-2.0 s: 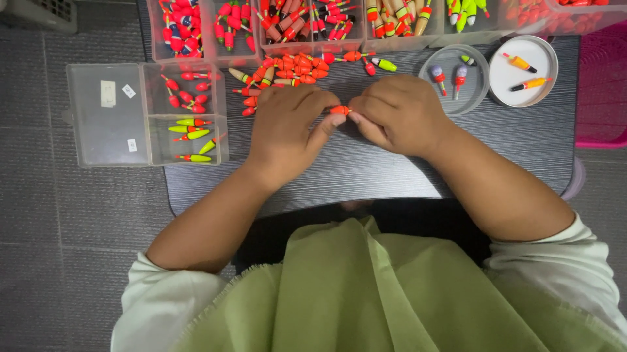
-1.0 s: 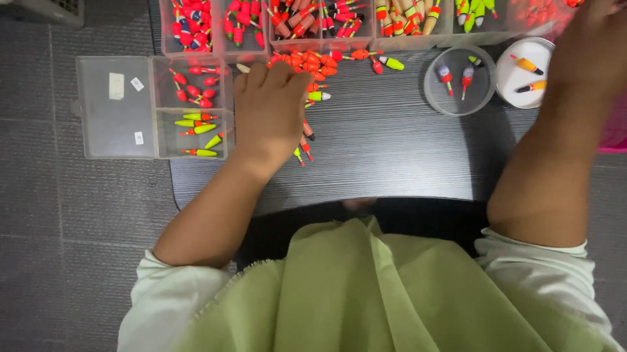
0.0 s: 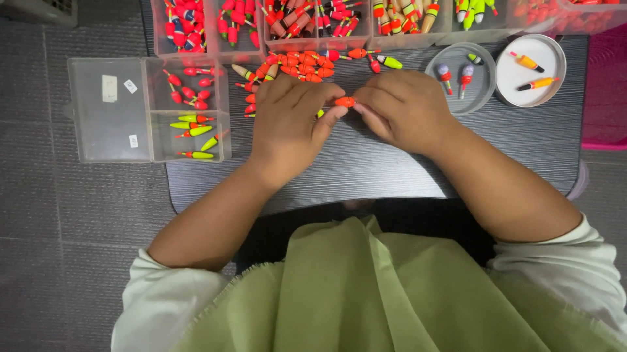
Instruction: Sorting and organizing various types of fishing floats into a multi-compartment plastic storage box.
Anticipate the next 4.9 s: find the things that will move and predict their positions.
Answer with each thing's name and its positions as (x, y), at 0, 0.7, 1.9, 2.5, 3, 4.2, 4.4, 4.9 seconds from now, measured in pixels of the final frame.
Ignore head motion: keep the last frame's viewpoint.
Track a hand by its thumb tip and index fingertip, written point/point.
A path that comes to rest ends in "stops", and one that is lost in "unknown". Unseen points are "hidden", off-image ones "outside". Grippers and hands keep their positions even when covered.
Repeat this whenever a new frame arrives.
neon yellow float with white tip: (320, 113) (320, 113) (320, 113) (324, 118) (347, 111) (352, 103) stops
left hand: (342, 107)/(340, 95) (345, 110)/(340, 103) (346, 112)/(345, 99) (318, 117)/(323, 98) (333, 116)/(334, 106) (339, 99)/(331, 105) (341, 102)/(334, 111) (334, 105)/(330, 111)
right hand: (357, 108)/(356, 98) (357, 108)/(356, 108) (361, 109)/(357, 105) (515, 13)/(512, 35) (384, 90)/(376, 57) (355, 111)/(359, 97) (358, 110)/(365, 103) (354, 114)/(359, 98)

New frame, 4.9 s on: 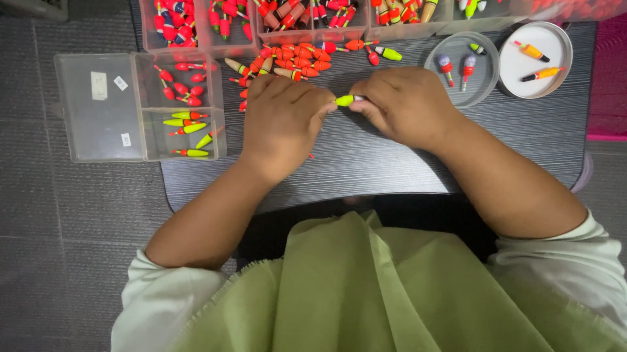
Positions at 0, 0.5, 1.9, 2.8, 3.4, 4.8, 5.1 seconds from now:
neon yellow float with white tip: hidden (293, 109) (341, 108) (347, 100) (355, 84) hidden hidden
left hand: (329, 99)/(326, 106) (283, 90)/(286, 86) (344, 113)/(334, 107) (339, 103)/(337, 98) (323, 107)/(324, 87) (345, 110)/(340, 98) (343, 110)/(337, 104)
right hand: (350, 109)/(356, 92) (470, 9)/(487, 26) (356, 106)/(358, 101) (361, 102)/(365, 99) (375, 86)/(379, 84) (359, 107)/(361, 102) (359, 105)/(359, 99)

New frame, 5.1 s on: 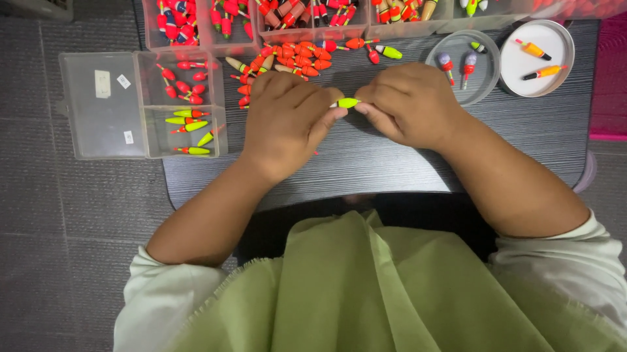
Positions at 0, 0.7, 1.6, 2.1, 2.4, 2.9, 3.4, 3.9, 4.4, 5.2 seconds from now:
neon yellow float with white tip: (346, 103) (347, 105) (346, 100) (471, 5) hidden hidden hidden hidden hidden hidden
pink and orange float with black tip: hidden hidden hidden (309, 123) (334, 113) (347, 104) (346, 104) (347, 102) (356, 100) hidden
left hand: (342, 109)/(336, 103) (341, 110)/(334, 106) (337, 112)/(333, 95) (310, 125)/(301, 119) (338, 119)/(331, 115) (330, 107)/(327, 113) (326, 108)/(324, 112) (326, 106)/(325, 112) (334, 106)/(331, 112) (287, 43)/(284, 18)
right hand: (359, 104)/(358, 99) (360, 107)/(358, 100) (362, 100)/(368, 96) (454, 7)/(472, 26) (344, 128)/(348, 101) (347, 113)/(359, 95) (348, 115)/(356, 94) (348, 112)/(357, 91) (357, 106)/(362, 88) (361, 95)/(363, 73)

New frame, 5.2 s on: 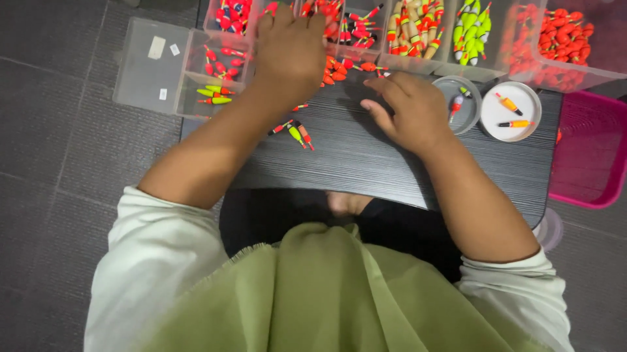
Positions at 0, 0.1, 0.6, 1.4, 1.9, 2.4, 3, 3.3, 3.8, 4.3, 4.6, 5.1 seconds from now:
pink and orange float with black tip: (303, 132) (303, 132) (324, 117) (362, 91) (360, 92) (358, 90) (358, 84) (360, 84) (343, 60) hidden hidden hidden
neon yellow float with white tip: (295, 134) (295, 134) (295, 134) (295, 134) (295, 134) (295, 134) (295, 134) (295, 134) (295, 134) (295, 134) (341, 110) (362, 95)
left hand: (314, 50)/(316, 31) (320, 54)/(319, 32) (314, 123)/(317, 123) (361, 85)/(355, 90) (354, 88)/(347, 96) (355, 87)/(351, 91) (358, 87)/(357, 86) (356, 85)/(357, 86) (341, 63)/(345, 72) (305, 36)/(316, 29) (329, 62)/(337, 63) (346, 99)/(346, 101)
right hand: (364, 100)/(369, 83) (364, 102)/(367, 85) (358, 103)/(362, 94) (367, 95)/(372, 94) (372, 99)/(376, 97) (372, 98)/(375, 100) (373, 92)/(373, 96) (374, 92)/(375, 94) (372, 95)/(373, 78) (327, 143)/(317, 130) (344, 121)/(344, 117) (365, 100)/(367, 93)

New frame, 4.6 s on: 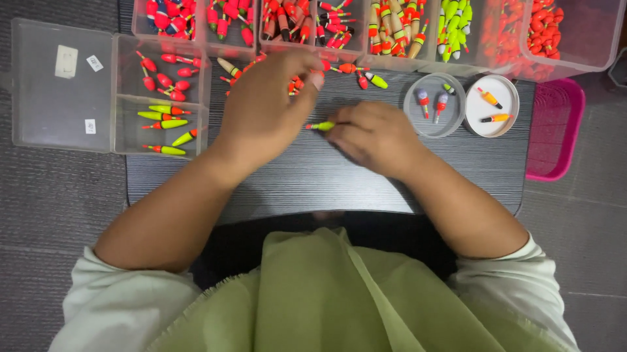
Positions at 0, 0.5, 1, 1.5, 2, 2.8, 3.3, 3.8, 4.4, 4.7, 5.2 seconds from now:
neon yellow float with white tip: (325, 126) (350, 108) (353, 108) (353, 106) (354, 107) (482, 29) hidden hidden hidden hidden hidden
left hand: (312, 76)/(319, 74) (332, 114)/(330, 114) (335, 114)/(334, 114) (333, 113)/(335, 110) (334, 113)/(337, 108) (280, 94)/(298, 76) (342, 120)/(349, 106) stops
right hand: (330, 138)/(330, 134) (352, 111)/(354, 104) (351, 115)/(355, 99) (350, 117)/(355, 95) (353, 112)/(355, 97) (458, 43)/(492, 13) (350, 120)/(349, 107) (349, 118)/(356, 99) stops

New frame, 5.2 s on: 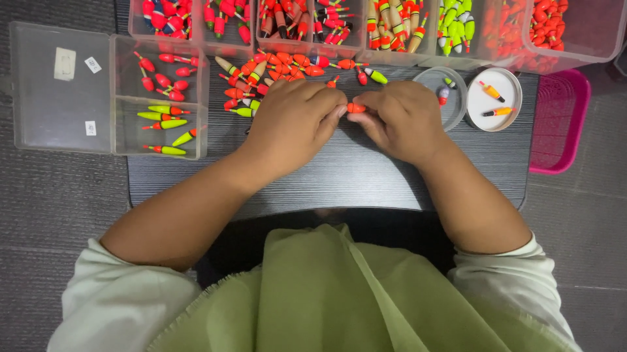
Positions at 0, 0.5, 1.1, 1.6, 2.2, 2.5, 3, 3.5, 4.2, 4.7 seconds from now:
orange oval fishing float: (357, 108) (480, 34) hidden hidden hidden hidden hidden hidden hidden hidden
orange oval fishing float: (331, 85) (331, 85) (336, 96) (350, 97) (350, 103) (349, 104) (350, 103) (445, 42) hidden hidden
orange oval fishing float: hidden hidden hidden hidden hidden hidden hidden hidden (338, 97) (354, 106)
left hand: (341, 112)/(343, 103) (318, 95)/(323, 78) (314, 97)/(319, 93) (349, 107)/(344, 91) (351, 111)/(347, 97) (353, 112)/(350, 96) (354, 112)/(353, 92) (314, 85)/(318, 62) (342, 106)/(340, 88) (344, 113)/(339, 107)
right hand: (352, 113)/(355, 99) (476, 43)/(479, 58) (378, 86)/(364, 67) (360, 102)/(360, 93) (361, 109)/(357, 102) (361, 109)/(358, 102) (362, 107)/(357, 100) (455, 63)/(450, 60) (363, 104)/(369, 86) (352, 112)/(352, 98)

